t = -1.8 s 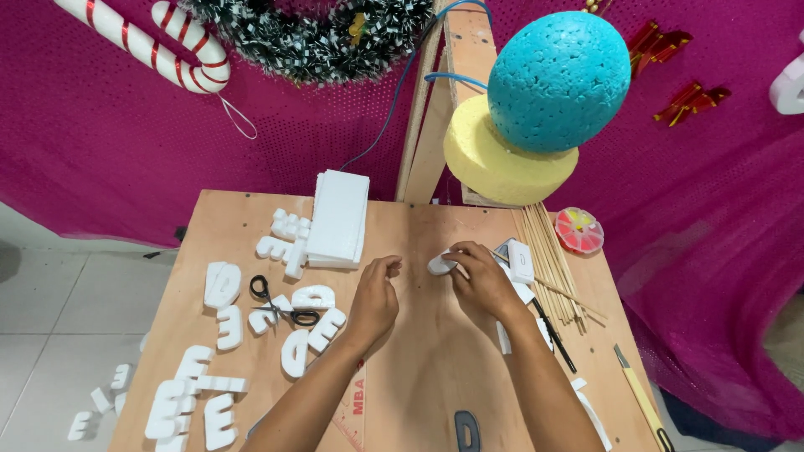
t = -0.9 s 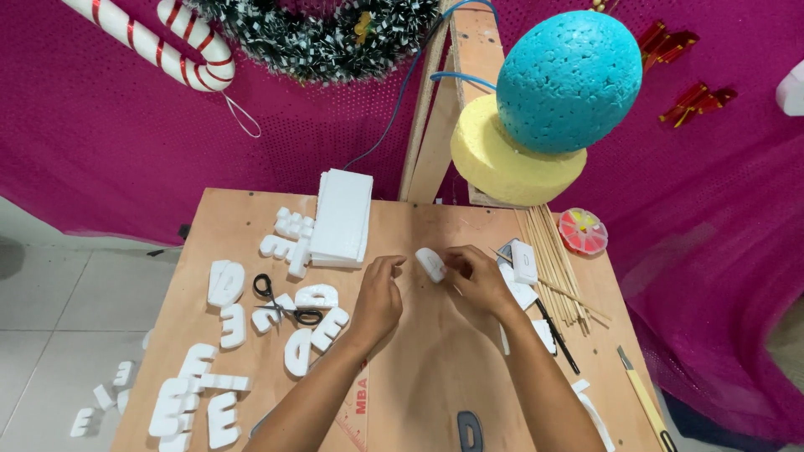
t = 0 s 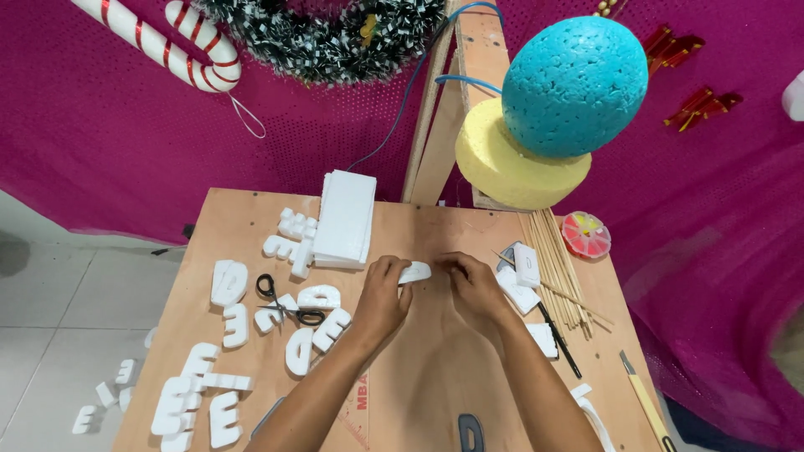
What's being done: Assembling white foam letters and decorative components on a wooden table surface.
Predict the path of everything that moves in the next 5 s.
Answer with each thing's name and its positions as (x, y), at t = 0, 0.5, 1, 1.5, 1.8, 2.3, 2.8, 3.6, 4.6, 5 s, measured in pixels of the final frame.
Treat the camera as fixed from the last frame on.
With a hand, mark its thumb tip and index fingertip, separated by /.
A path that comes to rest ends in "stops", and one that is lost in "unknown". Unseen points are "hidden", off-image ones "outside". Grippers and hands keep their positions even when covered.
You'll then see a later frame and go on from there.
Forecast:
white foam letter D: (415, 272) (411, 274) (410, 283) (411, 287) (411, 289) stops
left hand: (407, 284)/(410, 266) (410, 289)/(408, 264) (415, 297)/(409, 270) (420, 296)/(411, 275) (418, 297)/(410, 277) (420, 297)/(410, 279) (421, 298)/(411, 279) (420, 299)/(411, 279) stops

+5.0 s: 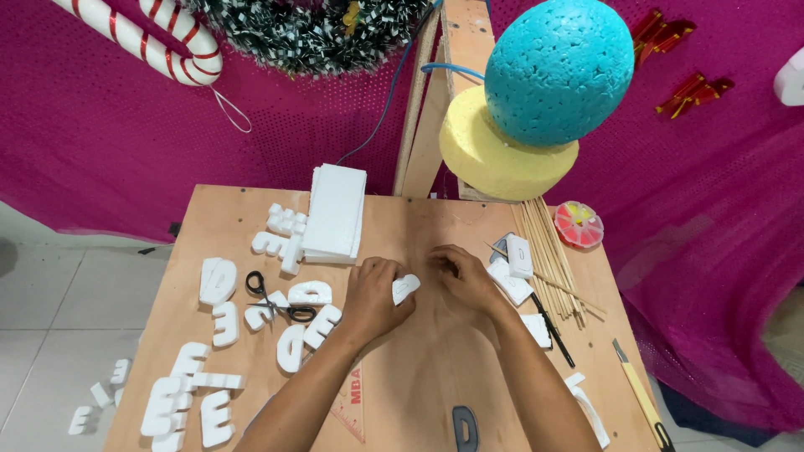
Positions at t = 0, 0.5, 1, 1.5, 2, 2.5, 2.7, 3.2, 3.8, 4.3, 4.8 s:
white foam letter D: (404, 289) (405, 290) (406, 291) (406, 292) (407, 293) (408, 293) (408, 293) (409, 293) (412, 296) (419, 313) (431, 319)
left hand: (411, 296)/(401, 279) (410, 298)/(398, 289) (411, 299)/(398, 292) (412, 300)/(400, 293) (414, 301)/(401, 294) (414, 300)/(402, 293) (414, 301)/(403, 293) (415, 303)/(404, 293) (414, 309)/(407, 298) (418, 326)/(411, 316) (422, 329)/(404, 325)
right hand: (445, 273)/(428, 257) (447, 274)/(428, 257) (448, 274)/(429, 257) (446, 273)/(429, 256) (447, 274)/(428, 256) (448, 274)/(429, 256) (449, 273)/(429, 255) (449, 273)/(429, 255) (451, 272)/(430, 254) (453, 272)/(433, 253) (445, 312)/(435, 300)

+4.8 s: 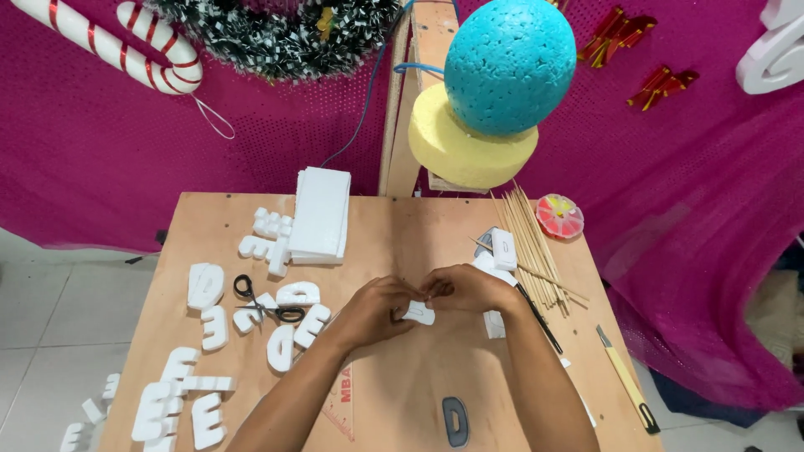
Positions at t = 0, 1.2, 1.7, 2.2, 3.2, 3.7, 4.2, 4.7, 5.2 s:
white foam letter D: (418, 313) (422, 312) (423, 315) (418, 322) (412, 260) (411, 263) stops
left hand: (410, 323)/(392, 320) (413, 321)/(395, 321) (414, 327)/(396, 321) (412, 337)/(395, 322) (382, 286)/(390, 259) (387, 285)/(389, 256) (392, 277)/(396, 261) stops
right hand: (431, 306)/(421, 294) (468, 305)/(460, 308) (456, 314)/(451, 309) (433, 342)/(439, 320) (427, 275)/(421, 248) (425, 275)/(417, 251) stops

